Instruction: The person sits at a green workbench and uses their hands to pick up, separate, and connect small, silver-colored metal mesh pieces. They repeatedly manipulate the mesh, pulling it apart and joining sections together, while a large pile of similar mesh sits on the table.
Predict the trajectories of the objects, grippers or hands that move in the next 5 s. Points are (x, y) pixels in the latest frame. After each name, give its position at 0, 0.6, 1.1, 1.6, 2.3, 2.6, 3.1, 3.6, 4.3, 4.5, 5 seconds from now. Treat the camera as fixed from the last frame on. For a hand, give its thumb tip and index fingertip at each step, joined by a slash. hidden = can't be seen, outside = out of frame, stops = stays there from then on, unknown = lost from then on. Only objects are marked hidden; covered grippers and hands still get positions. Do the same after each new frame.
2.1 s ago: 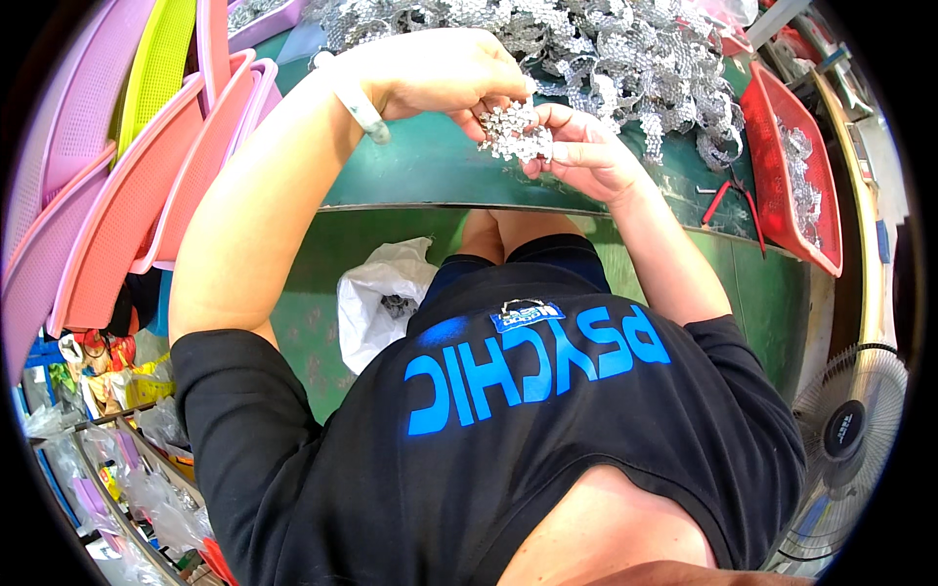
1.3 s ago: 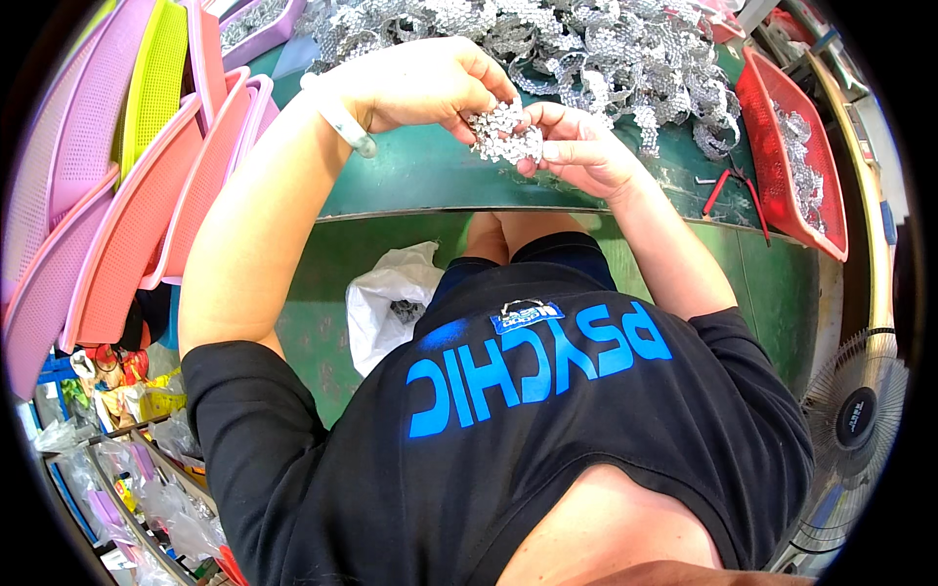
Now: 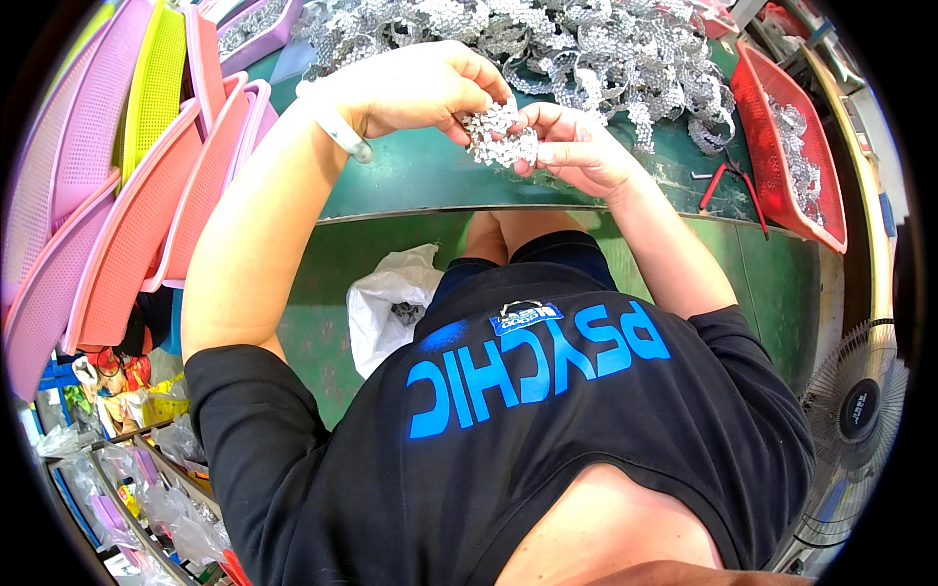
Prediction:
silver honeycomb mesh cuff: (500, 135) (496, 135) (492, 135) (491, 136) (498, 131) (499, 130) (503, 130) (516, 126) (588, 136) (613, 119) (778, 76)
left hand: (494, 105)/(509, 109) (483, 107)/(506, 109) (476, 111)/(504, 113) (477, 112)/(502, 113) (472, 124)/(500, 111) (474, 122)/(502, 109) (477, 121)/(505, 106) (487, 141)/(522, 107) (567, 166)/(603, 130) (595, 170)/(629, 143) (632, 153)/(673, 116)
right hand: (541, 153)/(512, 127) (540, 154)/(513, 129) (538, 155)/(512, 130) (534, 156)/(511, 129) (532, 155)/(516, 126) (532, 155)/(519, 124) (537, 153)/(523, 122) (546, 148)/(530, 121) (619, 136)/(598, 99) (623, 126)/(611, 96) (788, 71)/(789, 68)

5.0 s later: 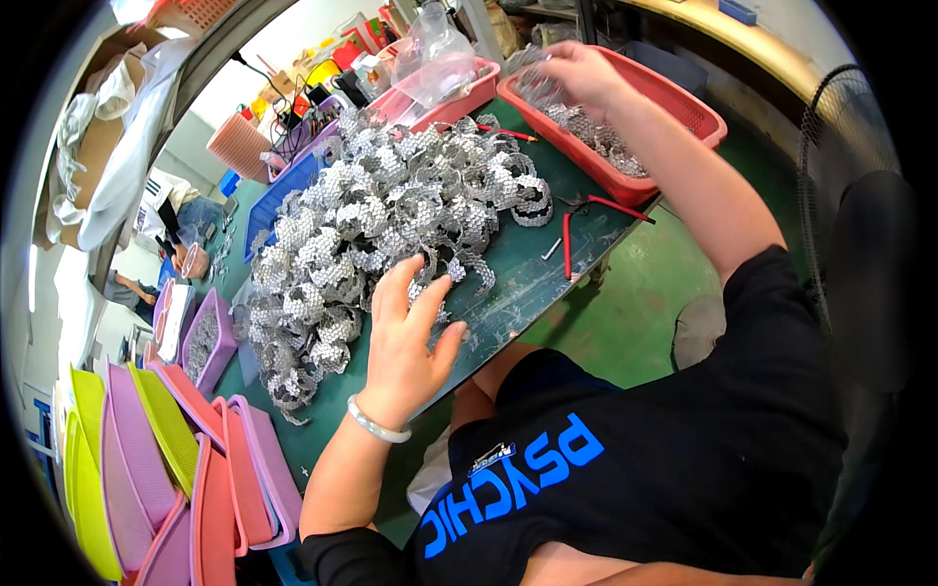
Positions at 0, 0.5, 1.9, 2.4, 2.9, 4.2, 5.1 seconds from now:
silver honeycomb mesh cuff: hidden hidden (310, 279) (357, 371) (364, 382) stops
left hand: (452, 326)/(447, 280) (419, 394)/(400, 367) (354, 408)/(345, 387) (369, 397)/(361, 376) (381, 398)/(365, 373) (374, 408)/(348, 376) (376, 402)/(351, 372)
right hand: (535, 68)/(538, 58) (443, 130)/(434, 107) (315, 278)/(306, 275) (379, 355)/(356, 360) (384, 395)/(358, 376) (395, 396)/(369, 382) (400, 401)/(379, 391)

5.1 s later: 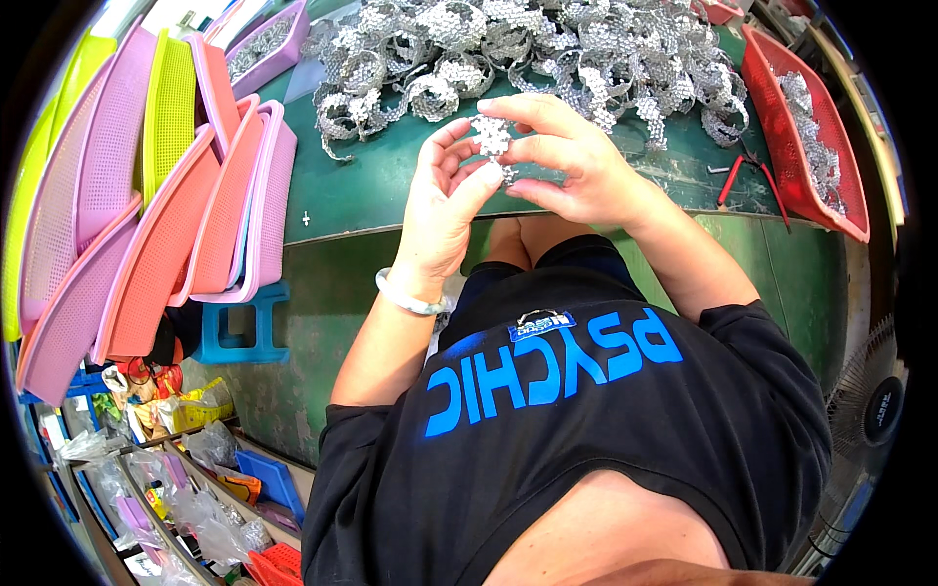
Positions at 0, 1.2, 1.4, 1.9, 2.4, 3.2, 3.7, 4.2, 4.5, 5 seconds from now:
silver honeycomb mesh cuff: (492, 145) (497, 155) (496, 155) (505, 136) (508, 125) (480, 132) (472, 135) stops
left hand: (496, 169)/(468, 123) (504, 194)/(464, 104) (503, 195)/(463, 104) (495, 185)/(458, 119) (504, 181)/(467, 132) (500, 157)/(453, 122) (482, 150)/(443, 121) (460, 154)/(437, 118) (454, 157)/(437, 111) (449, 160)/(436, 107)
right hand: (517, 187)/(511, 159) (527, 155)/(495, 129) (524, 158)/(496, 125) (517, 165)/(513, 98) (514, 161)/(523, 89) (509, 181)/(505, 117) (507, 187)/(504, 130) (503, 196)/(494, 160) (504, 201)/(493, 171) (503, 205)/(490, 180)

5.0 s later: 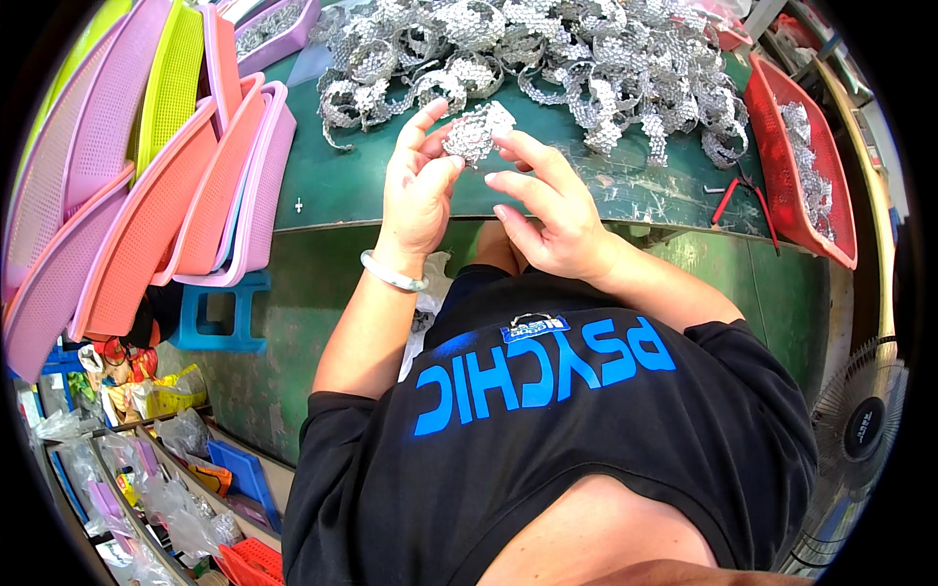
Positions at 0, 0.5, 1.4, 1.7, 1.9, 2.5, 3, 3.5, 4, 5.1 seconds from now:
silver honeycomb mesh cuff: (476, 133) (474, 136) (472, 148) (473, 148) (471, 147) (472, 145) (496, 177) (505, 167) (512, 150) (522, 130)
left hand: (455, 157)/(446, 103) (452, 156)/(443, 106) (439, 167)/(451, 105) (437, 167)/(463, 116) (434, 160)/(461, 118) (448, 130)/(460, 107) (493, 125)/(499, 154) (505, 116)/(514, 152) (477, 107)/(502, 134) (541, 156)/(501, 102)
right hand: (506, 206)/(497, 180) (505, 211)/(496, 182) (491, 231)/(479, 214) (490, 229)/(480, 213) (495, 222)/(486, 203) (512, 196)/(498, 173) (507, 157)/(498, 125) (518, 166)/(500, 131) (515, 172)/(516, 107) (530, 167)/(541, 110)

